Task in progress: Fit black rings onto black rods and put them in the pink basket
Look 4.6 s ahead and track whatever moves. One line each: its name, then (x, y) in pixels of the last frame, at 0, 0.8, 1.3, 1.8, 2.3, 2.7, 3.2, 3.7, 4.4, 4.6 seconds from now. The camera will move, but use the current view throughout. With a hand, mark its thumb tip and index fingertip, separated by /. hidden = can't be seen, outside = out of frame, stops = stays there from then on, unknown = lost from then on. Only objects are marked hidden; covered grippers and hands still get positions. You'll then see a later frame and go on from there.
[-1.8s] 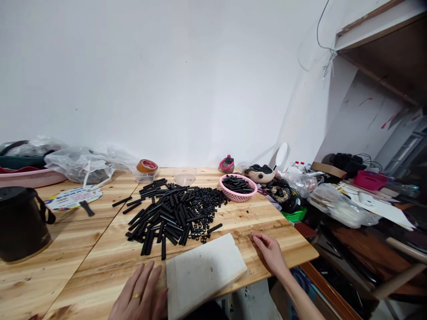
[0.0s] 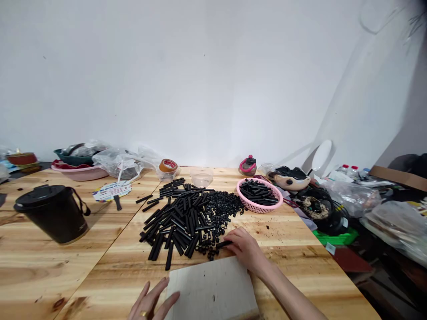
black rod: (225, 244) (222, 230) (215, 229) (214, 229) (224, 290) outside outside (215, 224) stops
black rod: hidden hidden hidden (248, 187) (235, 256) (227, 272) (222, 271) (225, 226) (228, 222) (231, 221)
right hand: (230, 246)/(223, 242) (244, 208)/(242, 208) (255, 193)/(251, 192) (247, 189)/(245, 185) (239, 249)/(238, 240) (231, 265)/(235, 255) (225, 264)/(225, 251) (230, 223)/(232, 213) (233, 218)/(233, 210) (235, 217)/(235, 210)

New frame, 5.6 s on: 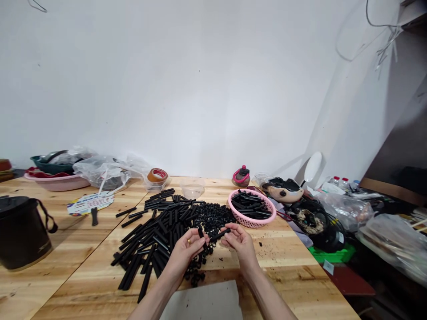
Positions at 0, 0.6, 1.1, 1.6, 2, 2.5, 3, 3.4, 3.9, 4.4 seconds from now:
black rod: (202, 237) (197, 233) (193, 232) (189, 232) (192, 232) (202, 238) (205, 245) stops
black rod: (221, 235) (227, 234) hidden hidden hidden hidden hidden hidden (229, 243) (229, 243)
left hand: (207, 239)/(205, 234) (204, 235)/(200, 233) (200, 233)/(196, 233) (196, 231)/(193, 231) (197, 233)/(196, 232) (207, 240)/(207, 239) (212, 246)/(213, 241) (210, 248)/(212, 242) stops
right hand: (226, 234)/(227, 227) (229, 236)/(230, 226) (231, 238)/(226, 232) (220, 243)/(214, 239) (212, 239)/(205, 241) (218, 238)/(217, 234) (218, 241)/(218, 237) (217, 244)/(216, 239) stops

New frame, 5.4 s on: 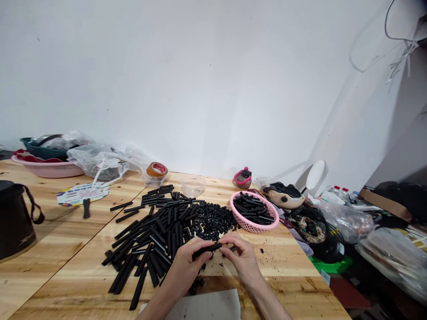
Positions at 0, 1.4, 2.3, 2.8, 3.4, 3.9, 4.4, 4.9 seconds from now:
left hand: (211, 251)/(217, 245) (213, 249)/(217, 246) (215, 246)/(210, 265) (215, 246)/(211, 265) (215, 248)/(211, 265) (215, 248)/(210, 265) (216, 248)/(211, 265) (215, 246)/(214, 251)

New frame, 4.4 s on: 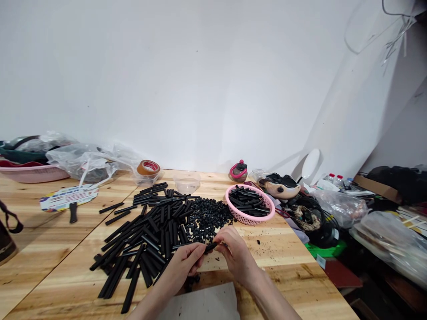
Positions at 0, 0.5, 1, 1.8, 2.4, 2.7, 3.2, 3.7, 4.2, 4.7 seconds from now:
black rod: (206, 251) (200, 243) (194, 243) (196, 242) (197, 242) (197, 240) (200, 245) (199, 246) (208, 250) (209, 250)
black rod: (227, 244) (227, 244) (227, 244) (227, 234) (223, 244) (226, 247) stops
left hand: (208, 245)/(205, 262) (208, 243)/(208, 247) (205, 240)/(202, 253) (207, 245)/(207, 244) (205, 244)/(209, 240) (203, 243)/(208, 245) (205, 246)/(207, 252) (208, 249)/(208, 256) (208, 250)/(213, 256) (210, 249)/(213, 253)
right hand: (219, 244)/(215, 247) (216, 246)/(214, 244) (225, 247)/(220, 240) (226, 237)/(223, 234) (224, 245)/(219, 242) (215, 243)/(210, 237) (210, 246)/(207, 244) (209, 250)/(206, 246) (217, 246)/(214, 243) (216, 245)/(213, 245)

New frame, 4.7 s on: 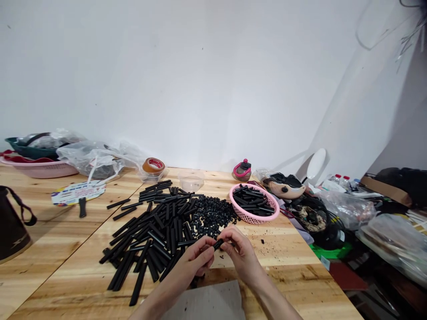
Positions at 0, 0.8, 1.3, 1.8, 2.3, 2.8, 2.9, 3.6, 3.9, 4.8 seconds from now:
left hand: (216, 246)/(218, 251) (214, 249)/(218, 254) (215, 250)/(219, 252) (215, 250)/(219, 255) (215, 250)/(218, 257) (216, 250)/(218, 256) (216, 250)/(218, 255) (216, 250)/(222, 249) stops
right hand: (222, 243)/(219, 243) (220, 246)/(219, 244) (222, 248)/(219, 245) stops

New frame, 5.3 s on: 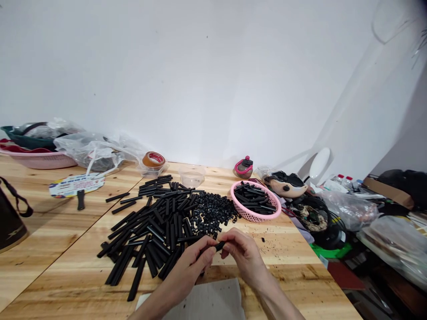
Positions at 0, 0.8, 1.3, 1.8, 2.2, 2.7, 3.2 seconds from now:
right hand: (224, 243)/(219, 244) (222, 247)/(220, 249) (223, 246)/(216, 246) (222, 248)/(217, 248) stops

